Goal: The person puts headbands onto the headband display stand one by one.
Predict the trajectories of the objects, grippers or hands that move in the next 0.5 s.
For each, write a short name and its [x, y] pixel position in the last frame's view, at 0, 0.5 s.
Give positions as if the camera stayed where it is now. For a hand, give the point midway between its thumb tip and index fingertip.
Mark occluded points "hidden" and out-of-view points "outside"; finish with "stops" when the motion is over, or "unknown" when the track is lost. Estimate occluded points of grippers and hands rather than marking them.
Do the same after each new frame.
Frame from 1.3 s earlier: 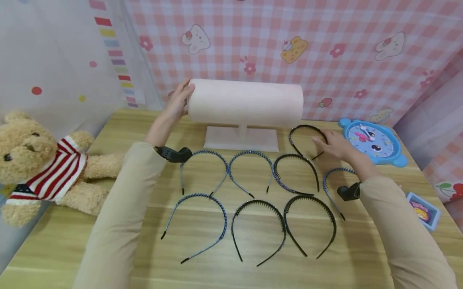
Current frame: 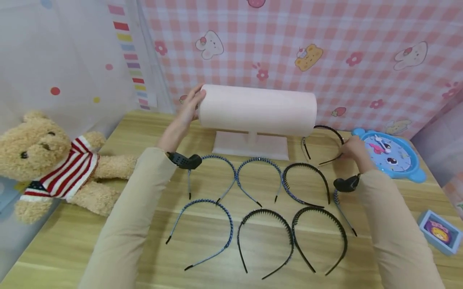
black headband with blue beads: [320, 145] [325, 134]

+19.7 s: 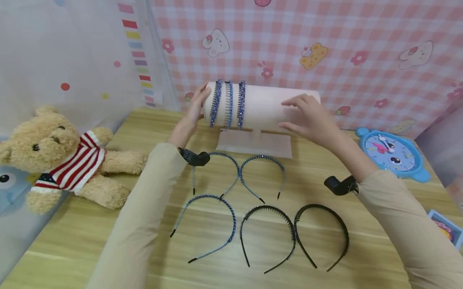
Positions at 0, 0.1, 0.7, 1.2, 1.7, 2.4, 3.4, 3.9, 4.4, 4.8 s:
light blue toothed headband: [262, 176] [262, 176] [262, 176] [292, 167] [330, 148] [317, 114] [310, 111] [298, 110] [275, 108] [260, 107]
right hand: [277, 119] [279, 134] [272, 160] [302, 153] [330, 138] [310, 120] [307, 107] [292, 107] [269, 105] [256, 104]

